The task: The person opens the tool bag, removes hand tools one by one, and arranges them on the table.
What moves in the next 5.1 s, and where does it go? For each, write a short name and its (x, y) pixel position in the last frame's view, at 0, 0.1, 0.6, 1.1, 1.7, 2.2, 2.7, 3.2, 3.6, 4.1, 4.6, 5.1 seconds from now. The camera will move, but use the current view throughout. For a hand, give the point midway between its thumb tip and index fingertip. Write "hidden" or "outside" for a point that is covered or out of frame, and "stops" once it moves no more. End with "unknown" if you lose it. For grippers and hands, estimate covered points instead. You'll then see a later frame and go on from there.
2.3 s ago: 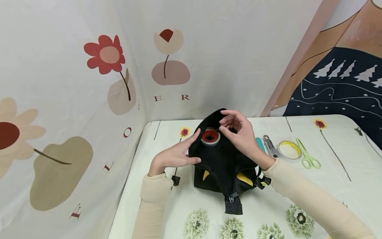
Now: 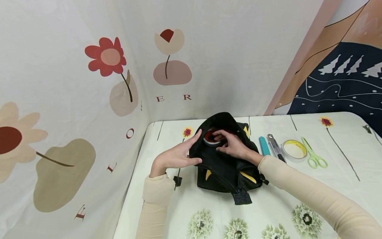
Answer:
white tape roll: (213, 137) (212, 138) (214, 144) (215, 145) (217, 144) (221, 142) (228, 139) (241, 134) (262, 131) (292, 127) (313, 129) (327, 132)
right hand: (210, 142) (210, 142) (210, 147) (211, 147) (214, 146) (218, 145) (227, 143) (243, 139) (264, 137) (292, 135) (312, 136) (325, 137)

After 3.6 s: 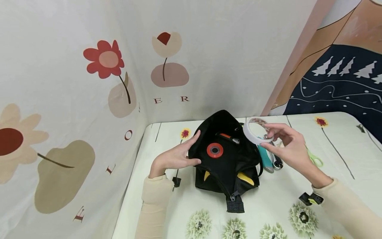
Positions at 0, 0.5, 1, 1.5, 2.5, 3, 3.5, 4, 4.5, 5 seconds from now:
white tape roll: (258, 131) (286, 127) (308, 128) (322, 131) (324, 142) (321, 144) stops
right hand: (260, 137) (287, 134) (307, 135) (319, 136) (324, 143) (323, 147) (320, 149) (322, 147) (317, 144) (296, 138)

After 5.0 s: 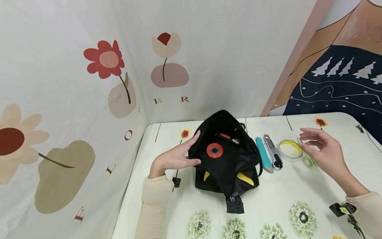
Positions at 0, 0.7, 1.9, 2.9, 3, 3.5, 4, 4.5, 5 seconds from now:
right hand: (296, 138) (260, 134) (211, 136) (207, 145) (207, 146) (206, 147) stops

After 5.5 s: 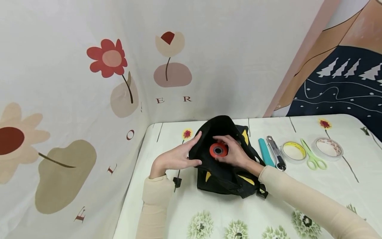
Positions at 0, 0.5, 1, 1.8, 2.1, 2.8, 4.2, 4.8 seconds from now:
red tape spool: (218, 151) (221, 150) (224, 150) (238, 144) (245, 139) (277, 130) (338, 130) (349, 136)
right hand: (210, 148) (213, 148) (215, 148) (232, 144) (240, 139) (274, 128) (337, 126) (351, 131)

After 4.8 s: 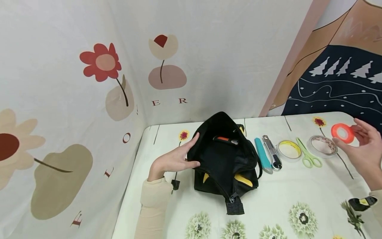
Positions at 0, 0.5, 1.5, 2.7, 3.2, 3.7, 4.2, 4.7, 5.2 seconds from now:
red tape spool: (342, 133) (347, 137) (347, 143) (346, 147) stops
right hand: (344, 129) (347, 132) (347, 140) (343, 144) (350, 141) (334, 125) (288, 121) (252, 127) (226, 134)

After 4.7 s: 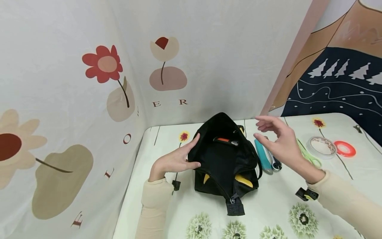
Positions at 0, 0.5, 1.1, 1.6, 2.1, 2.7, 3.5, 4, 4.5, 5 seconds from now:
orange and black hand tool: (226, 141) (226, 141) hidden hidden hidden hidden (223, 142) (219, 148) (220, 153) (218, 155)
right hand: (251, 127) (226, 134) (208, 142) (207, 147) (210, 146) (212, 147) (214, 146) (216, 147) (215, 150) (213, 152)

